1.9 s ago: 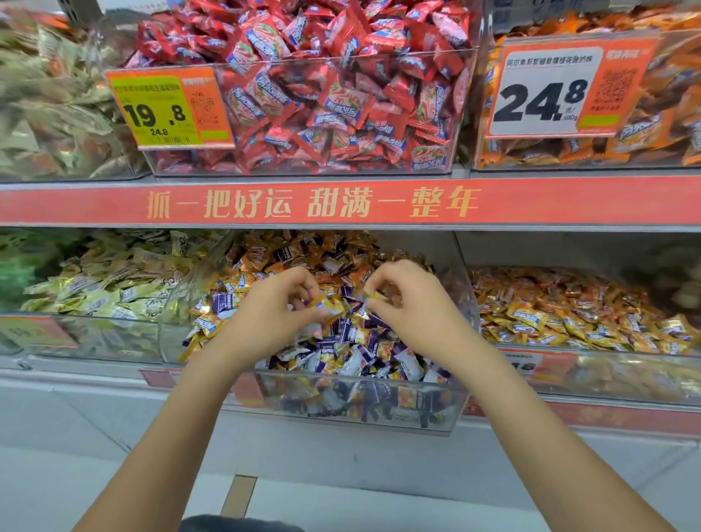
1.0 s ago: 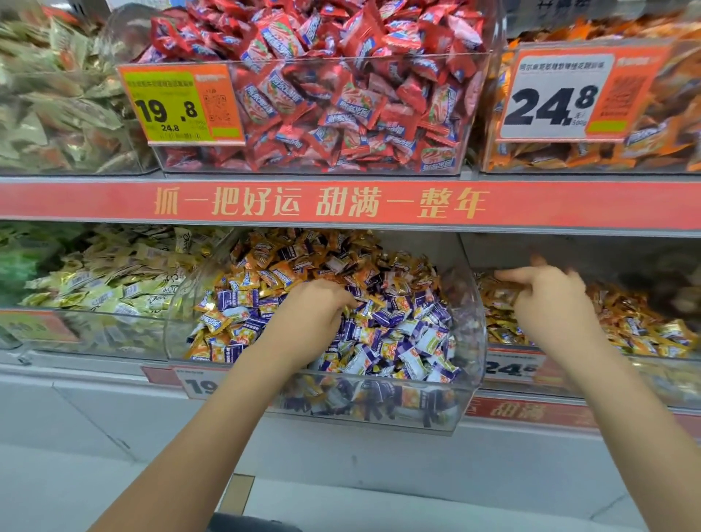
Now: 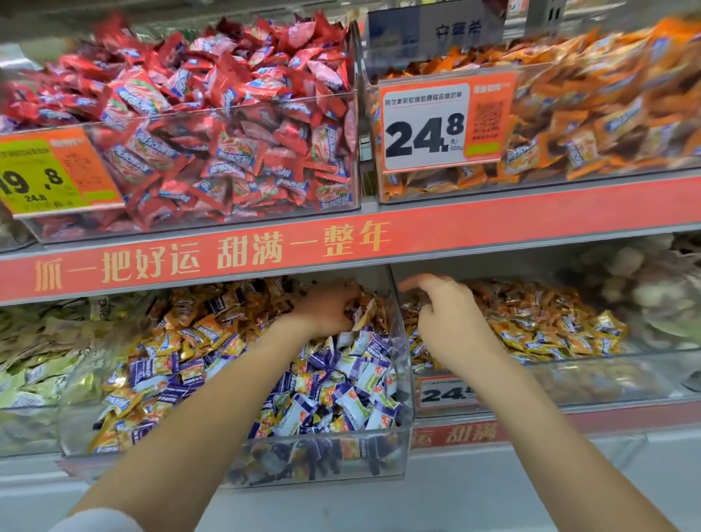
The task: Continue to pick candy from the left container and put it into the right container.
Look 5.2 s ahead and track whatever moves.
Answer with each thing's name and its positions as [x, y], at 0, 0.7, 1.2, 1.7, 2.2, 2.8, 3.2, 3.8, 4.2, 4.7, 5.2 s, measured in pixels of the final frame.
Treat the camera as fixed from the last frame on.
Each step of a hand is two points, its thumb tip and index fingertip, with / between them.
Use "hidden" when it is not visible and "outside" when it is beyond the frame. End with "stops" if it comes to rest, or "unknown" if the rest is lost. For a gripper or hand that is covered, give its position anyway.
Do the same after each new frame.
handful of orange candies: [364, 309] [260, 328] [307, 341] [329, 343] [373, 335] [480, 322] hidden hidden hidden hidden hidden
handful of orange candies: hidden hidden hidden hidden hidden hidden hidden hidden [316, 317] [290, 314] [343, 315]
left hand: [347, 321]/[358, 286] [296, 315]/[296, 331] [309, 298]/[320, 310] [261, 297]/[289, 316] [303, 312]/[319, 320] [360, 334]/[365, 342] [329, 340]/[334, 344] [279, 365]/[290, 333] [304, 360]/[295, 315] [296, 343]/[282, 295] [302, 319]/[307, 298]
right hand: [436, 305]/[399, 281] [348, 328]/[317, 292] [320, 320]/[287, 322] [342, 309]/[318, 310] [376, 295]/[357, 298] [499, 286]/[472, 295] [438, 298]/[405, 304] [313, 331]/[312, 282] [303, 333]/[304, 296] [281, 313]/[274, 310] [335, 303]/[318, 319]

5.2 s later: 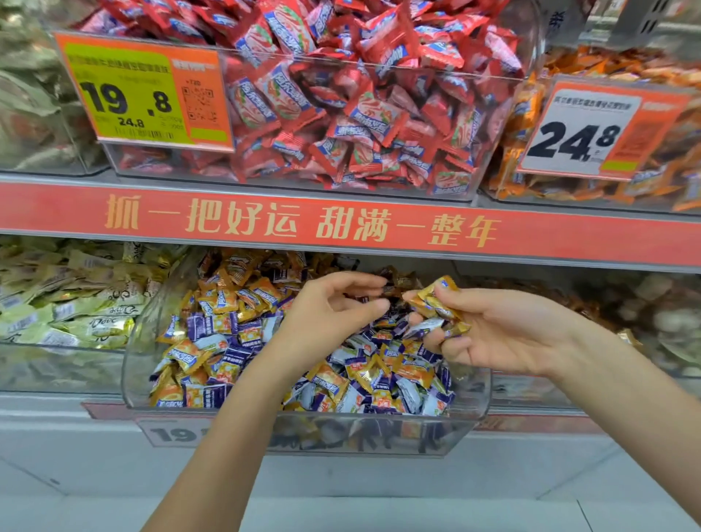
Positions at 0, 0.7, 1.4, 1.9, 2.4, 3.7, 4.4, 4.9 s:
handful of orange candies: [435, 305] [554, 299] hidden hidden hidden hidden hidden hidden
orange wrapped candy: hidden hidden [377, 367] [357, 323] hidden hidden [391, 309] [429, 332]
small bunch of orange candies: hidden hidden hidden hidden hidden [388, 318] [468, 313] hidden
left hand: [387, 302]/[388, 281] [353, 315]/[354, 316] [383, 374]/[370, 356] [360, 325]/[366, 330] [395, 357]/[390, 339] [389, 328]/[380, 342] [381, 321]/[393, 300] [422, 335]/[420, 319]
right hand: [428, 292]/[406, 305] [533, 285]/[520, 288] [390, 356]/[396, 320] [407, 332]/[398, 340] [415, 339]/[419, 337] [382, 312]/[386, 312] [462, 305]/[451, 289] [436, 334]/[429, 293]

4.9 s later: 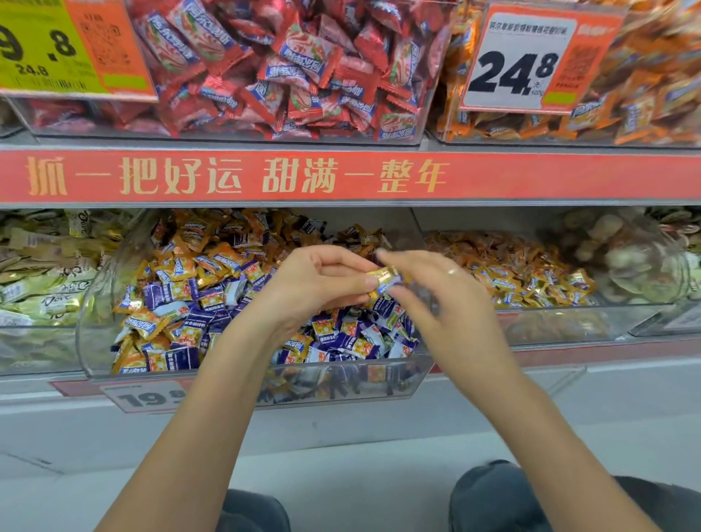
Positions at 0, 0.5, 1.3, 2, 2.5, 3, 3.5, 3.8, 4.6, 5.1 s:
handful of purple and orange candies: hidden hidden [312, 245] [296, 264] [325, 265] hidden hidden hidden hidden hidden
handful of orange candies: hidden hidden hidden hidden hidden [364, 242] [322, 265] [316, 241] [355, 282] [369, 272]
small bunch of orange candies: hidden hidden hidden hidden hidden hidden hidden hidden [311, 264] [294, 272]
left hand: [378, 284]/[376, 269] [314, 288]/[341, 271] [272, 303]/[301, 309] [297, 282]/[289, 239] [248, 258]/[275, 246] [320, 295]/[304, 259] [313, 317]/[316, 274] [318, 301]/[318, 280] [322, 265]/[307, 289] [299, 267]/[286, 275]
right hand: [391, 281]/[382, 242] [413, 244]/[382, 230] [310, 255]/[305, 224] [292, 280]/[284, 260] [327, 254]/[324, 247] [335, 248]/[343, 216] [310, 281]/[310, 265] [313, 243]/[315, 244] [348, 232]/[318, 252] [350, 287]/[370, 272]

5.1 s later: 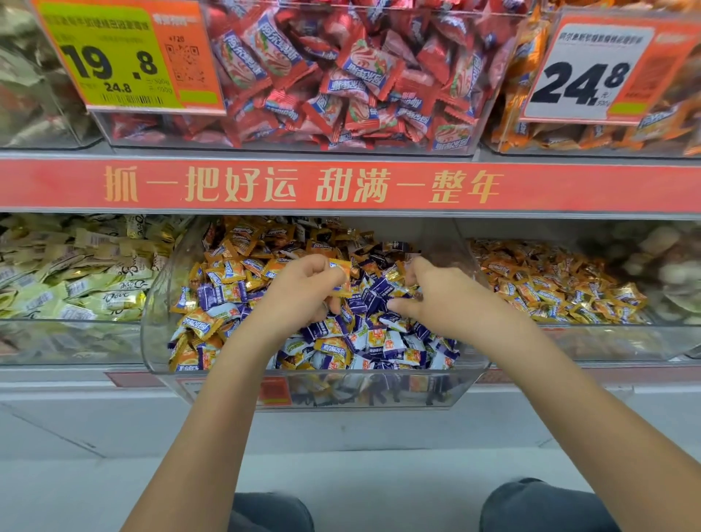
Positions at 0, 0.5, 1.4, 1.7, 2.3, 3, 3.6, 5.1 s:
handful of orange candies: [410, 281] [419, 279] [473, 285] [556, 281] hidden hidden hidden hidden
small bunch of orange candies: [337, 279] [335, 276] [381, 281] [506, 269] hidden hidden hidden hidden
left hand: [343, 274]/[331, 281] [341, 267]/[334, 273] [401, 260]/[416, 263] [508, 264]/[490, 287] [519, 294]/[527, 259] [323, 333]/[327, 352] [258, 303]/[269, 315] [370, 326]/[373, 333]
right hand: [391, 295]/[410, 280] [423, 302]/[426, 299] [456, 259]/[433, 256] [571, 239]/[546, 247] [488, 311]/[469, 274] [349, 262]/[353, 240] [315, 245]/[320, 239] [567, 250]/[559, 247]

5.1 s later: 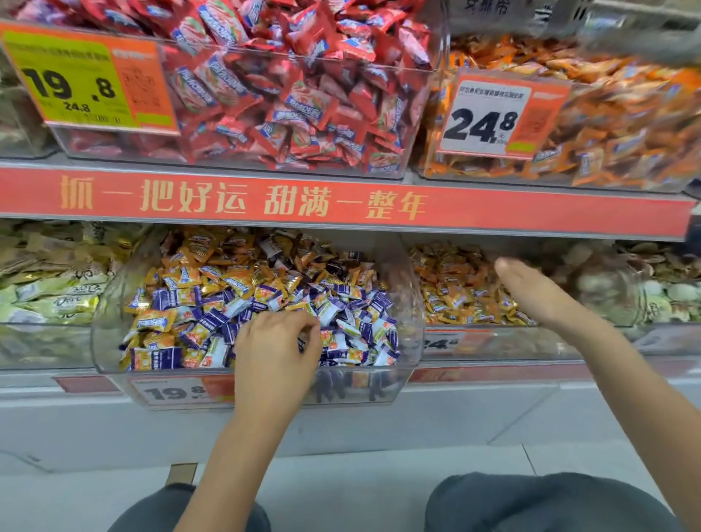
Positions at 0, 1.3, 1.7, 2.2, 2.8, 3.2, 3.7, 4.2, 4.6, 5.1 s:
handful of orange candies: hidden hidden [271, 253] [319, 277] [492, 277] hidden hidden hidden hidden hidden
purple wrapped candy: hidden [218, 280] [264, 272] [255, 281] hidden hidden hidden hidden hidden hidden
orange wrapped candy: hidden hidden hidden hidden hidden hidden [257, 300] [255, 300] [296, 306] hidden
left hand: [315, 327]/[320, 334] [266, 309]/[266, 335] [261, 300]/[250, 298] [261, 280]/[253, 274] [294, 317]/[287, 299] [302, 328]/[302, 324] [269, 300]/[267, 286] [273, 296]/[256, 269] [303, 303]/[290, 257] [292, 313]/[304, 299]
right hand: [492, 261]/[490, 258] [201, 289]/[214, 265] [256, 242]/[260, 246] [308, 250]/[296, 264] [506, 248]/[481, 257] [467, 261]/[449, 265] [270, 334]/[264, 285] [319, 313]/[311, 302] [300, 292]/[279, 286] [449, 275]/[437, 275]

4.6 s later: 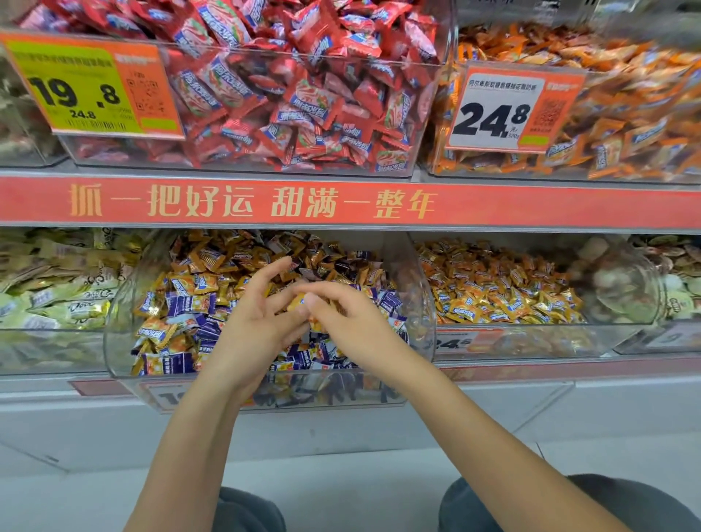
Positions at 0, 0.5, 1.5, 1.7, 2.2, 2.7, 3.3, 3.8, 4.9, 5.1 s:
purple wrapped candy: hidden hidden [313, 285] [291, 285] hidden hidden hidden hidden hidden hidden
orange wrapped candy: hidden hidden hidden hidden [351, 264] [438, 272] hidden hidden hidden hidden
orange wrapped candy: hidden hidden hidden hidden hidden hidden [360, 269] [404, 267] hidden hidden
left hand: [312, 305]/[298, 259] [301, 316]/[312, 301] [320, 303]/[309, 264] [278, 289]/[283, 283] [276, 298]/[279, 286] [297, 307]/[301, 296] [288, 306]/[295, 291] [396, 300]/[403, 259] [378, 272]/[370, 249] [378, 277]/[356, 259]
right hand: [308, 294]/[287, 288] [460, 274]/[446, 274] [313, 280]/[299, 289] [326, 276]/[308, 284] [358, 280]/[347, 282] [423, 266]/[418, 264] [353, 267]/[346, 259] [401, 269]/[396, 249] [457, 273]/[445, 265] [458, 257]/[453, 251]

